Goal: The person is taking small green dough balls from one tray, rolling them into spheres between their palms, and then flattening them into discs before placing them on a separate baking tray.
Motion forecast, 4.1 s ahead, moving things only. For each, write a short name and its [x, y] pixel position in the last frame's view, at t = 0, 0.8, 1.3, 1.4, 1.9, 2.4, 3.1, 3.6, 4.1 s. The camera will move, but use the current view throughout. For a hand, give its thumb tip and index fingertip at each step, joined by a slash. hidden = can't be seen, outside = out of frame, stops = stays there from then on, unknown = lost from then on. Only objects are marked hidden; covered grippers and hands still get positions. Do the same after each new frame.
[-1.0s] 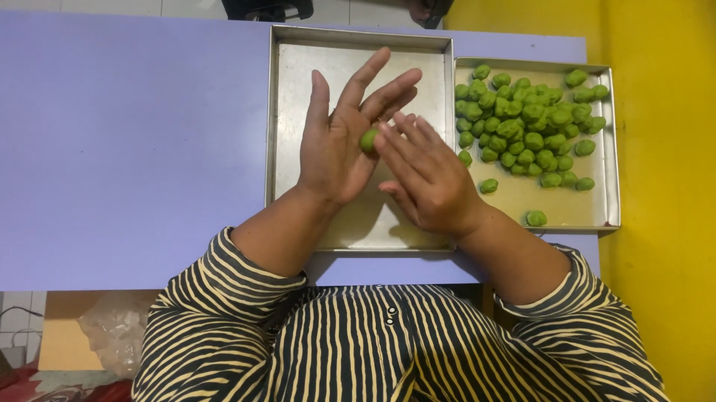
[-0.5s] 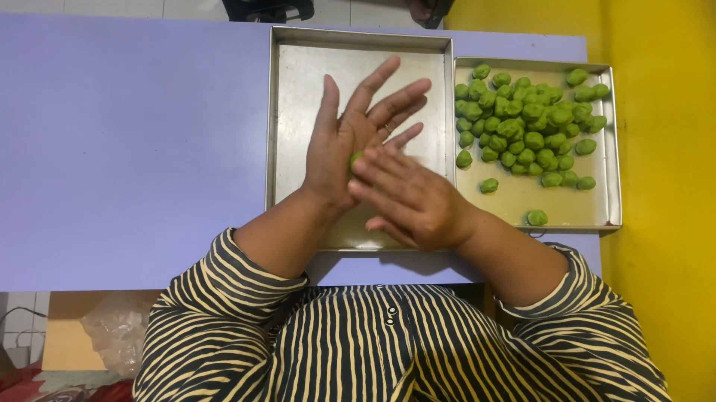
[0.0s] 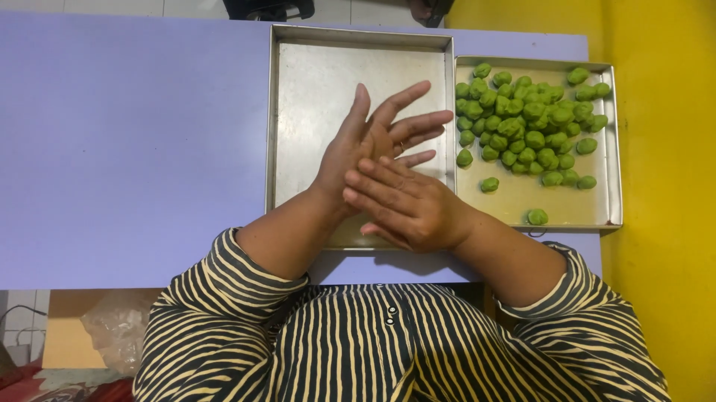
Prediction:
small green dough piece: [358, 160] [358, 161] [373, 138] [377, 134] [367, 149] stops
left hand: [352, 86]/[423, 80] [335, 83]/[411, 68] [334, 84]/[414, 70] [319, 79]/[398, 55] [319, 75]/[398, 53] [322, 73]/[404, 52] [303, 70]/[394, 43] [307, 72]/[398, 45] [315, 73]/[407, 48]
right hand: [358, 222]/[350, 190] [356, 218]/[352, 180] [368, 200]/[368, 154] [380, 182]/[383, 133] [384, 197]/[380, 146] [376, 189]/[364, 150] [422, 171]/[421, 121] [379, 191]/[364, 149] [395, 188]/[375, 147]

